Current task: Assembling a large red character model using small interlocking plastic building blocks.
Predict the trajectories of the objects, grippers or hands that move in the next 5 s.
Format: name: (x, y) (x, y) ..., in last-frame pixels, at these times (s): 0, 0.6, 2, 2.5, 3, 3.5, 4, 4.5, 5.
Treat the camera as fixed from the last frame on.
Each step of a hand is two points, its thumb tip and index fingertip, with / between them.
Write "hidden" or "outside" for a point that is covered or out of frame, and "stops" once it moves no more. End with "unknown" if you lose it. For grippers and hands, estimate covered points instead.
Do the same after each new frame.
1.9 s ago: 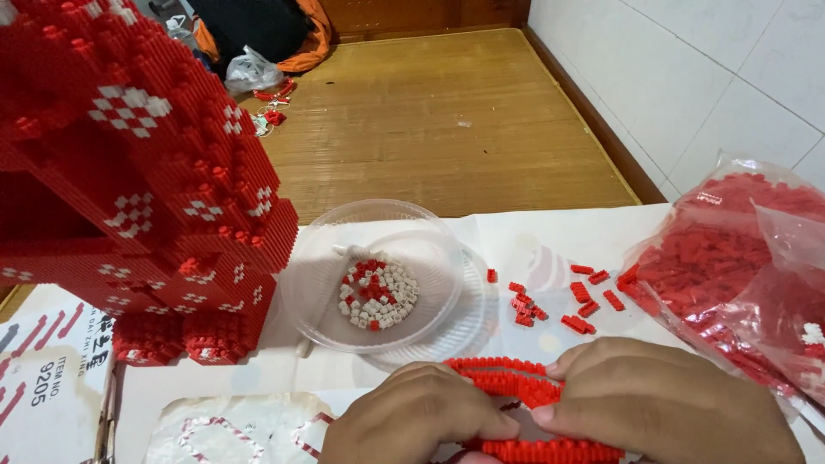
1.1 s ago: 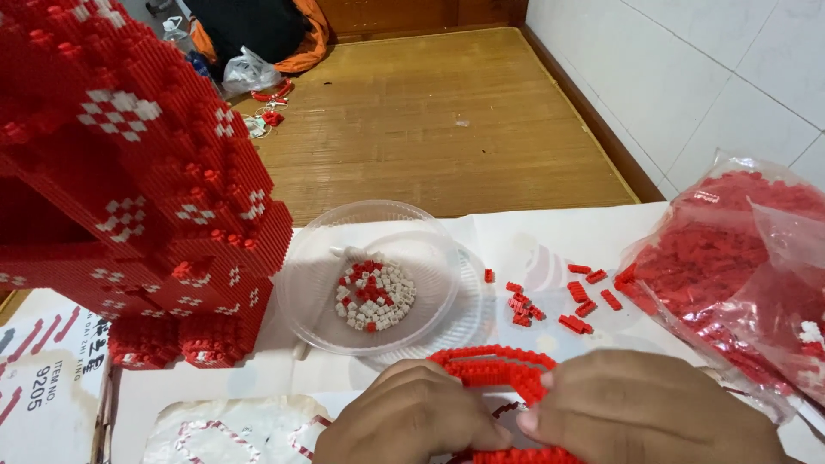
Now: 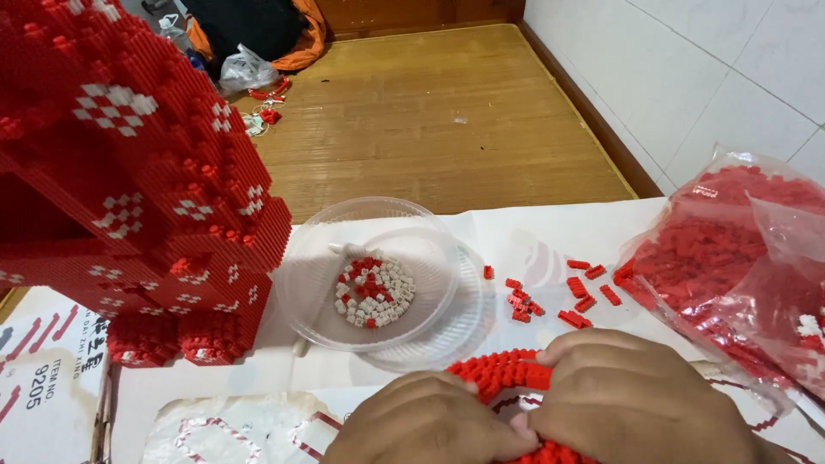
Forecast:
red ring-shaped block assembly: (513, 406) (512, 407) (516, 411) (522, 409) (521, 404) (528, 413) (525, 412) (536, 401) (528, 391)
left hand: (518, 429)/(468, 431) (464, 411)/(446, 396) (509, 458)/(519, 442) (510, 431)/(530, 413) (508, 425)/(530, 406) (494, 451)/(514, 422) (488, 459)/(509, 421) (508, 452)/(494, 381) (504, 441)/(504, 405)
right hand: (534, 435)/(567, 433) outside/(524, 434) (556, 441)/(559, 421) (563, 424)/(542, 409) (562, 451)/(545, 429) (573, 448)/(559, 424) (565, 444)/(552, 426) (596, 447)/(568, 371) outside/(566, 398)

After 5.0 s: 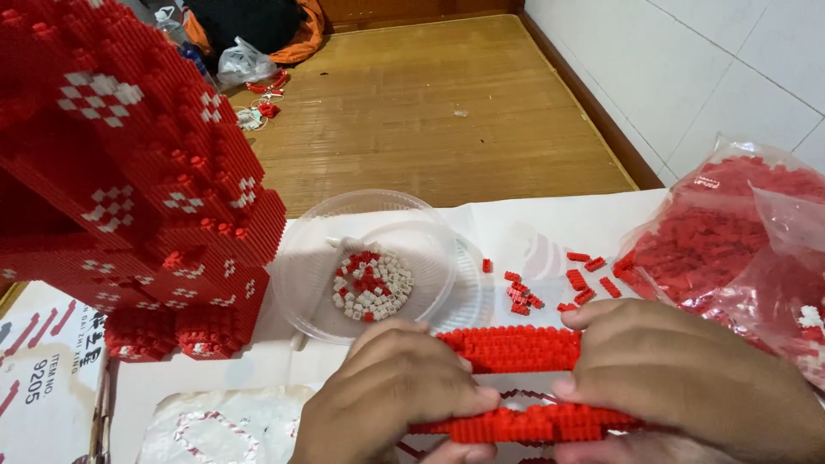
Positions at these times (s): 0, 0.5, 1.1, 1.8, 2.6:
red ring-shaped block assembly: (518, 384) (506, 391) (522, 393) (511, 412) (508, 404)
left hand: (492, 434)/(492, 398) (475, 430)/(509, 410) (485, 454)/(487, 401) (492, 446)/(511, 405) (505, 454)/(526, 426)
right hand: (567, 457)/(557, 391) (593, 450)/(537, 408) (629, 450)/(556, 381) (580, 455)/(529, 405) outside/(536, 422)

